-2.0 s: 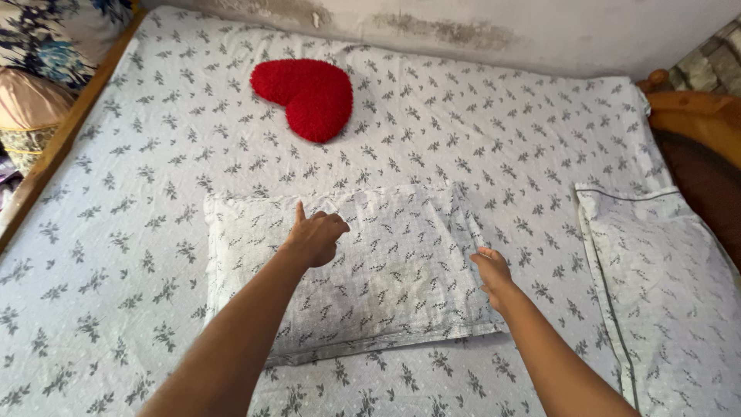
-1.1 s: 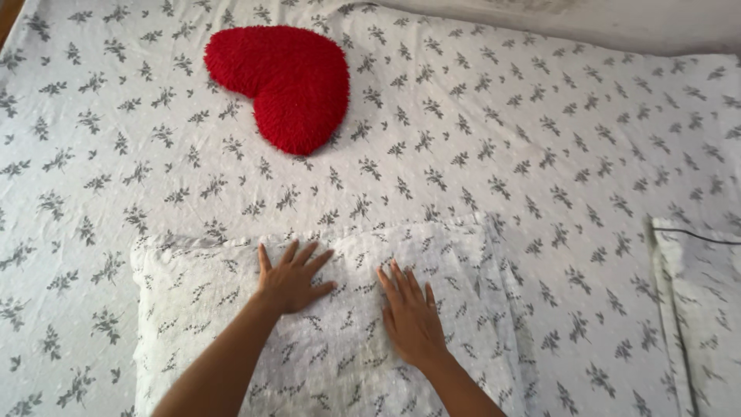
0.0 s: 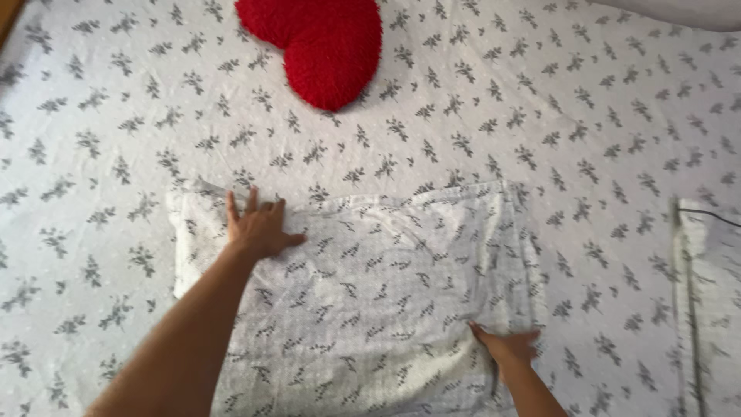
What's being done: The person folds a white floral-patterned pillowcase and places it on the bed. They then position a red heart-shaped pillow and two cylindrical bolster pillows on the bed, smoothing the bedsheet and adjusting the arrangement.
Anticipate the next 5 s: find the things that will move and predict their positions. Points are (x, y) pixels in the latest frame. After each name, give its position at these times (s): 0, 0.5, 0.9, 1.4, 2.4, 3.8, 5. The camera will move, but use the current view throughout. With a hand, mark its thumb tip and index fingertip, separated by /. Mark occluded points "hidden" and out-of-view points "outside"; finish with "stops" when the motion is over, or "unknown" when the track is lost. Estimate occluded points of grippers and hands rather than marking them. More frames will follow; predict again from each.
white floral pillow with gray piping: (353, 307) (343, 298) (320, 223) (264, 337) (405, 335) (424, 228) (445, 243)
left hand: (309, 237)/(284, 197) (290, 252)/(287, 216) (204, 206)/(182, 155) (190, 154)/outside (309, 297)/(353, 156) (292, 265)/(295, 254) (336, 343)/(348, 310)
right hand: (474, 319)/(549, 333) (483, 288)/(499, 290) (653, 143)/(647, 111) (430, 359)/(383, 292) (690, 387)/(647, 250) outside (513, 357)/(528, 322)

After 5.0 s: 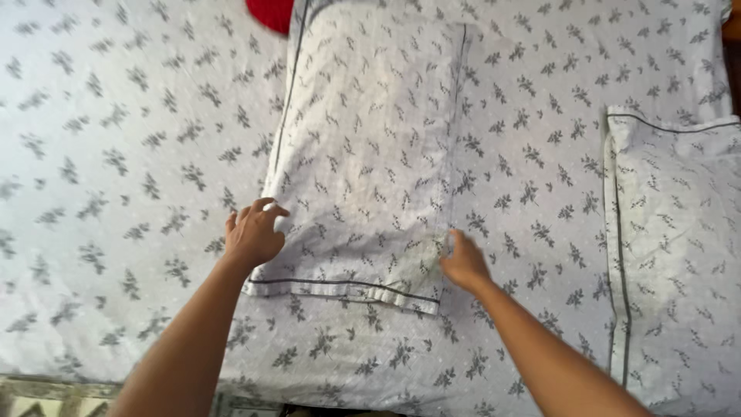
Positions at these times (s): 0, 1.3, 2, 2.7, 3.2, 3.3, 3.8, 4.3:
white floral pillow with gray piping: (365, 156) (424, 152) (378, 206) (386, 206) (462, 250) (505, 260) (725, 271) (728, 187)
left hand: (273, 240)/(285, 217) (326, 255)/(319, 254) (320, 202)/(307, 188) (340, 182)/(328, 172) (405, 204)/(397, 176) (441, 210)/(434, 180) (657, 223)/(642, 175) (674, 157)/(662, 126)
right hand: (439, 261)/(454, 234) (492, 274)/(516, 263) (483, 236)/(494, 226) (451, 207)/(475, 203) (561, 257)/(588, 238) (611, 274)/(638, 255) outside outside

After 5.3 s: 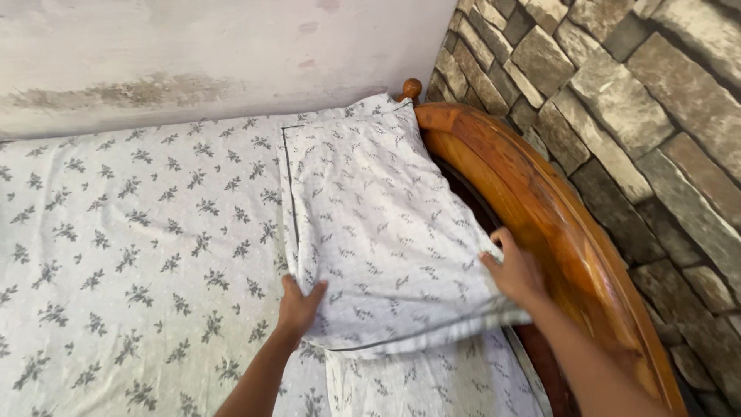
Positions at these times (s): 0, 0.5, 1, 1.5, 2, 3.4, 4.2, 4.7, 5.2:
white floral pillow with gray piping: (382, 226) (386, 251) (381, 257) (394, 252) (396, 259) (382, 248) stops
left hand: (322, 285)/(301, 280) (318, 347)/(329, 329) (331, 362)/(341, 349) (365, 408)/(372, 400) (347, 393)/(349, 388) (87, 372)/(121, 284) unknown
right hand: (481, 258)/(492, 243) (513, 319)/(509, 313) (489, 312)/(485, 299) (507, 380)/(480, 358) (492, 321)/(491, 315) (515, 333)/(539, 259) outside unknown

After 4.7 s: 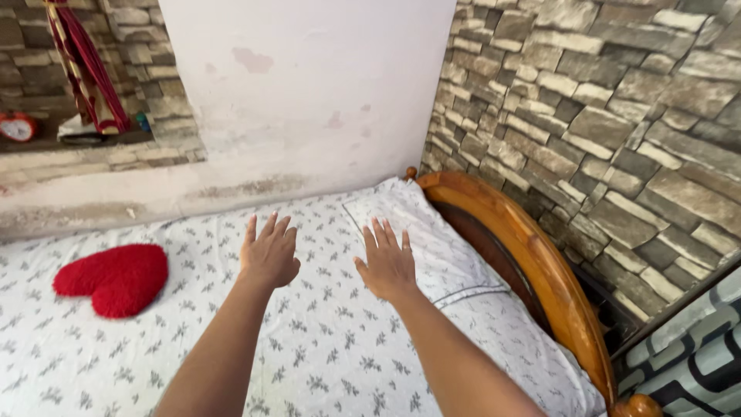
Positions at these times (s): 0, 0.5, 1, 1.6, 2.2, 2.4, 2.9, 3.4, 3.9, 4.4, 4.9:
left hand: (292, 258)/(290, 230) (387, 335)/(386, 308) outside/(454, 412) (515, 376)/(513, 343) (491, 363)/(492, 338) (481, 348)/(485, 323) (361, 295)/(359, 272) (136, 334)/(138, 308) (60, 317)/(67, 305) (153, 285)/(155, 274) (169, 314)/(144, 289)
right hand: (356, 259)/(366, 225) (519, 343)/(512, 313) (560, 414)/(554, 387) (550, 381)/(559, 359) (547, 367)/(562, 349) (524, 349)/(537, 326) (427, 306)/(423, 274) (266, 318)/(254, 285) (220, 283)/(208, 256) (243, 272)/(233, 254) (259, 284)/(259, 271)

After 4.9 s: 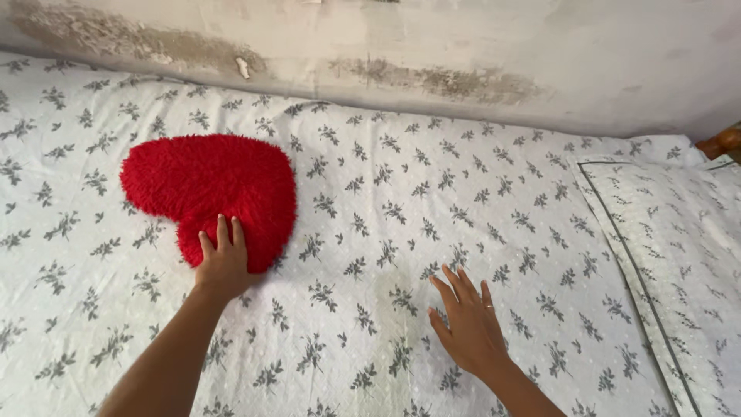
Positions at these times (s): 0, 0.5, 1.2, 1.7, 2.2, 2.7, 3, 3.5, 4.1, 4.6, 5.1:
red heart-shaped pillow: (220, 195) (215, 264) (232, 339) outside outside outside outside outside outside (682, 146) (649, 137)
left hand: (264, 278)/(236, 223) (198, 301)/(215, 242) unknown
right hand: (432, 314)/(434, 280) (463, 416)/(470, 355) unknown

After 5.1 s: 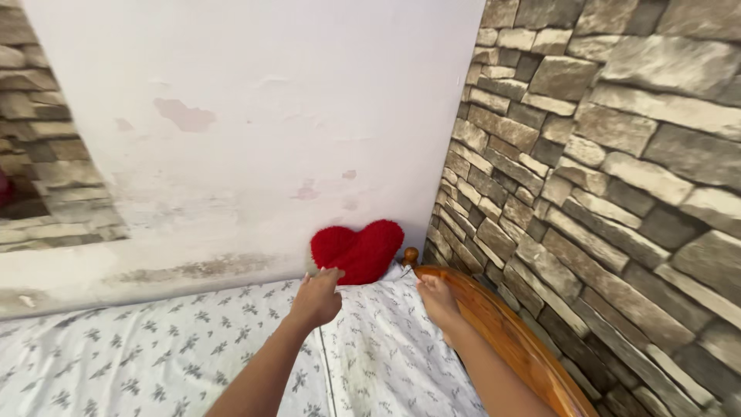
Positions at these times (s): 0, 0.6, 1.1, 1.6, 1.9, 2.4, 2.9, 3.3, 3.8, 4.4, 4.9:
left hand: (332, 297)/(338, 273) (254, 377)/(268, 333) outside outside outside unknown
right hand: (417, 281)/(420, 276) (376, 299)/(380, 286) outside outside outside outside outside outside outside unknown

